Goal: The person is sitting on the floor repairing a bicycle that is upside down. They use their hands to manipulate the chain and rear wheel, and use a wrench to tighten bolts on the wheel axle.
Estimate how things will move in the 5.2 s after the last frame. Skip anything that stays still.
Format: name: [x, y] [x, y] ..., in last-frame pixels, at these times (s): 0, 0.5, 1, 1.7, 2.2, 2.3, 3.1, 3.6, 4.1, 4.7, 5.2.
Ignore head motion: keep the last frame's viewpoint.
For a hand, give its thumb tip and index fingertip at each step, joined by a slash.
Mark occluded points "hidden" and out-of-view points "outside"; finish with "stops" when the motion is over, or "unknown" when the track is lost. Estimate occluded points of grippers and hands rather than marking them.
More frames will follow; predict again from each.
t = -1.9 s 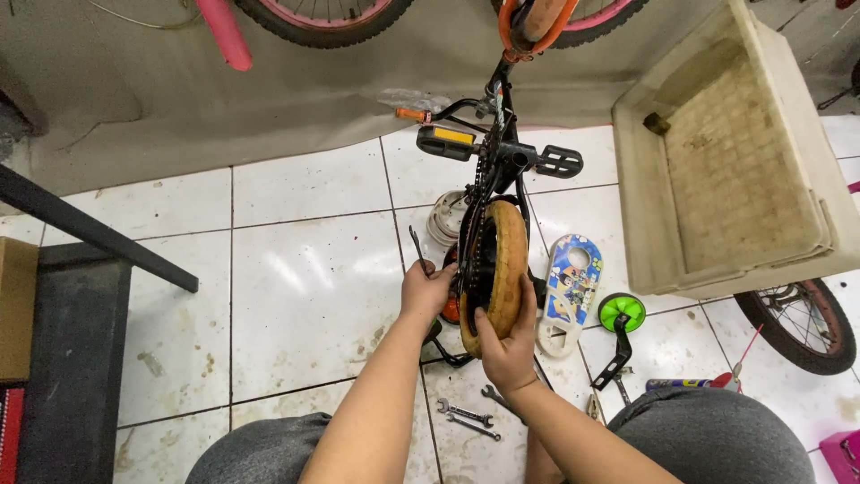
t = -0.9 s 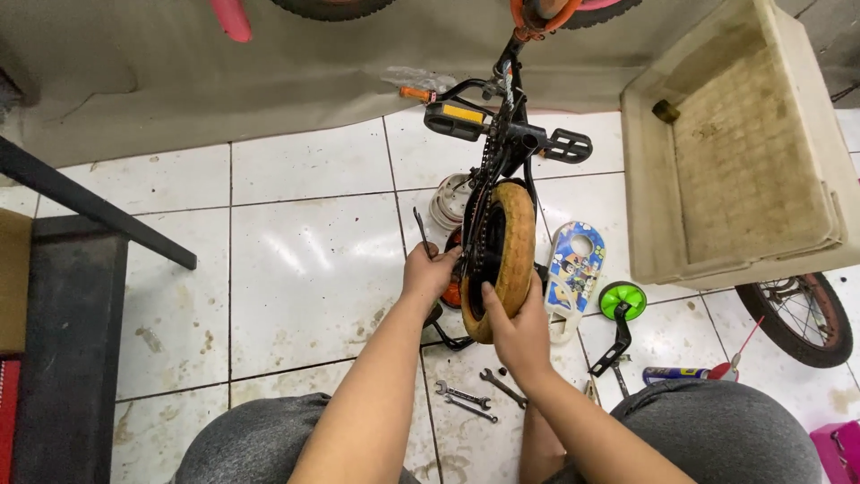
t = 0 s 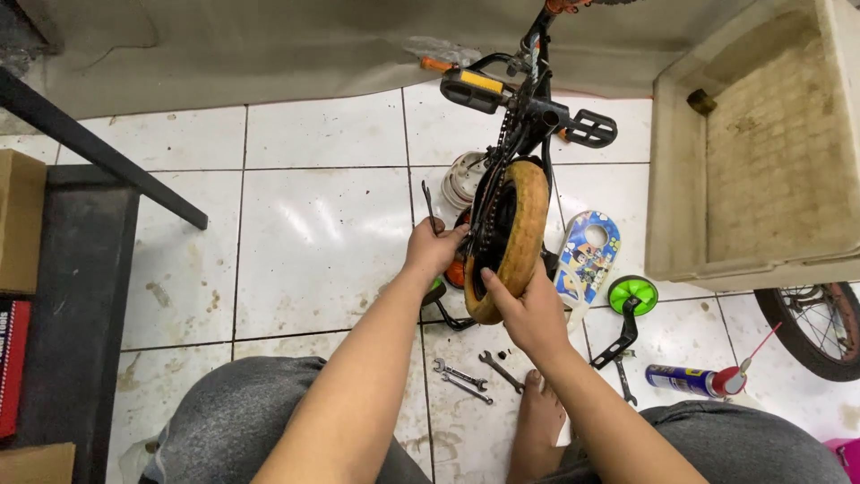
small black children's bicycle with tan tires: [525, 145] [521, 152] [556, 153] [526, 148] [522, 145] [523, 144] [525, 141] [540, 133] [537, 148] [517, 143] [508, 137]
flat black open-ended wrench: [430, 208] [417, 220] [423, 242] [432, 267] [438, 283] [436, 280] [441, 285] [420, 271] [416, 188] [523, 210] [531, 219]
left hand: [463, 227]/[446, 233] [454, 231]/[433, 239] [456, 235]/[445, 255] [466, 284]/[461, 289] [465, 270]/[452, 280] [466, 273]/[450, 281] [461, 277]/[460, 287] [443, 274]/[433, 281] [444, 208]/[417, 217] [537, 245]/[512, 239] [536, 243]/[510, 231]
right hand: [482, 271]/[508, 262] [561, 230]/[539, 232] [504, 254]/[537, 205] [496, 265]/[536, 216] [506, 258]/[519, 221] [507, 261]/[525, 221] [494, 289]/[536, 251] [482, 281]/[484, 268] [554, 237]/[548, 232] [525, 175]/[519, 168] [522, 165]/[516, 162]

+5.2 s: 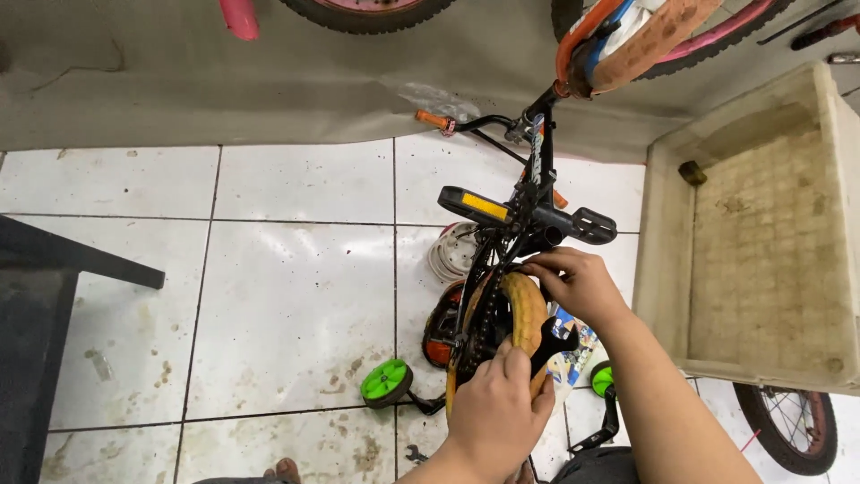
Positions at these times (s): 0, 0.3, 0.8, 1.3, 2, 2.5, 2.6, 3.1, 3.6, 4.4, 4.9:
flat black open-ended wrench: [544, 351] [545, 362] [537, 365] [512, 412] [525, 318] [523, 322] [525, 327] [477, 434] [483, 374] [531, 352] [382, 290]
left hand: [548, 382]/[519, 362] [545, 394]/[518, 371] [541, 400]/[513, 372] [502, 454]/[485, 429] [538, 364]/[517, 350] [539, 366]/[512, 329] [535, 373]/[515, 341] [489, 456]/[472, 438] [533, 409]/[494, 383] [542, 386]/[516, 392] [391, 293]/[409, 314]
right hand: [535, 270]/[528, 265] [537, 264]/[533, 258] [533, 261]/[573, 232] [531, 264]/[566, 224] [523, 276]/[554, 215] [523, 269]/[553, 209] [523, 268]/[552, 211] [520, 270]/[545, 210] [518, 269]/[548, 205] [539, 264]/[568, 220] [547, 272]/[550, 282]

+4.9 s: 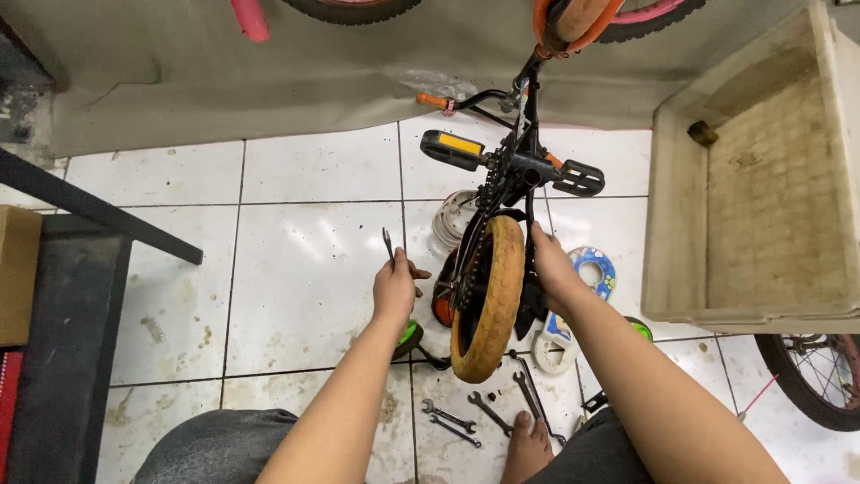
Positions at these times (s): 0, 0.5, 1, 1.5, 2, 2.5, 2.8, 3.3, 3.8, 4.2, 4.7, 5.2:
flat black open-ended wrench: [390, 250] [438, 261] [445, 253] [448, 258] [417, 215] hidden hidden hidden [461, 265] [457, 267] [455, 270] [451, 273]
left hand: [398, 252]/[416, 271] [466, 263]/[460, 266] [475, 259]/[465, 264] [463, 272]/[453, 282] [446, 218]/[444, 230] [491, 258]/[477, 254] [483, 266]/[472, 265] [485, 285]/[468, 262] [483, 305]/[470, 279] [473, 303]/[465, 283] [475, 305]/[468, 291] [475, 300]/[458, 297]
right hand: [537, 221]/[546, 237] [526, 219]/[515, 229] [522, 229]/[512, 226] [530, 234]/[523, 232] [524, 227]/[512, 229] [508, 227]/[499, 225] [501, 230]/[495, 226] [494, 238]/[490, 229] [494, 240]/[492, 228] [498, 242]/[496, 228] [499, 241]/[500, 226] [503, 245]/[506, 226]

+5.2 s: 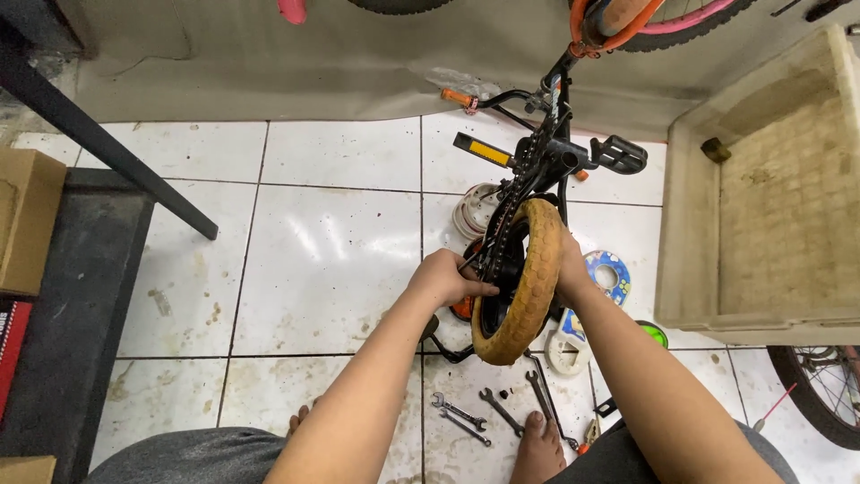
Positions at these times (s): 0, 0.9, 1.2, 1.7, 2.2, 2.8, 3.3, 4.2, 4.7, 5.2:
flat black open-ended wrench: [469, 263] [504, 286] [464, 368] [504, 318] [465, 364] [489, 340] stops
left hand: [492, 291]/[473, 288] [547, 314]/[497, 276] [464, 373]/[451, 341] [517, 324]/[487, 271] [466, 366]/[452, 326] [487, 343]/[472, 291] [488, 336]/[473, 286] [498, 338]/[474, 295] stops
right hand: [528, 233]/[528, 217] [545, 238]/[525, 247] [543, 241]/[525, 255] [541, 250]/[517, 259] [541, 252]/[523, 258] [518, 278]/[524, 252] [515, 279]/[520, 249] [552, 228]/[519, 251] [549, 229]/[517, 251] [550, 226]/[523, 233]

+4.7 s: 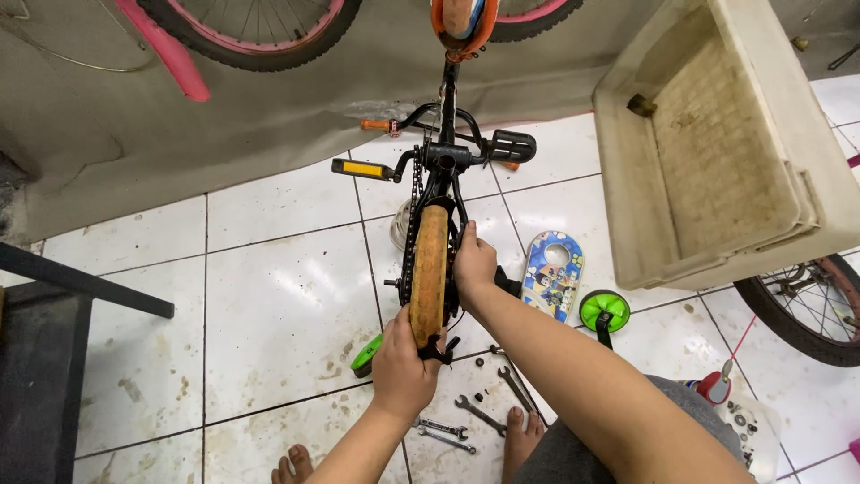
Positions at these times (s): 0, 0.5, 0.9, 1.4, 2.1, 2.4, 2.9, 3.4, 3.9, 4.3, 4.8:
flat black open-ended wrench: [430, 351] [429, 351] [428, 352] [428, 349] [431, 350] [433, 369] [380, 330] [323, 288] [341, 288] [330, 287] [326, 292]
left hand: [443, 337]/[410, 304] [442, 336]/[409, 305] [440, 337]/[411, 304] [438, 337]/[409, 304] [443, 338]/[411, 305] [443, 358]/[418, 329] [350, 376]/[348, 374] [313, 302]/[320, 319] [333, 301]/[332, 318] [317, 302]/[320, 317] [311, 306]/[315, 322]
right hand: [474, 225]/[453, 253] [472, 221]/[454, 235] [454, 226]/[471, 224] [455, 230]/[470, 233] [455, 230]/[473, 239] [469, 218]/[476, 228] [431, 235]/[439, 211] [429, 311]/[445, 265] [437, 237]/[449, 209] [427, 266]/[446, 222] [433, 267]/[448, 226]

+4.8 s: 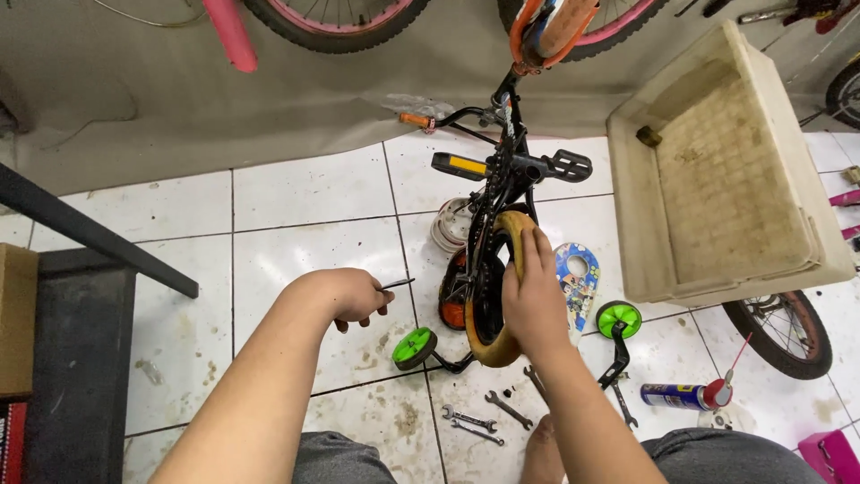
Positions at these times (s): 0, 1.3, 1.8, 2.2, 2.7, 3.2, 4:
small black children's bicycle with tan tires: [513, 192] [516, 180] [501, 185] [509, 180] [505, 182] [497, 183] [505, 176]
left hand: [382, 299]/[378, 315] [377, 297]/[379, 313] [367, 300]/[372, 315] [360, 300]/[365, 320] [357, 299]/[367, 316] [352, 306]/[363, 313] [352, 300]/[358, 310]
right hand: [511, 268]/[524, 230] [523, 223]/[528, 199] [521, 261]/[537, 224] [519, 222]/[526, 197] [518, 227]/[528, 200] [527, 230]/[531, 204] [522, 222]/[528, 198]

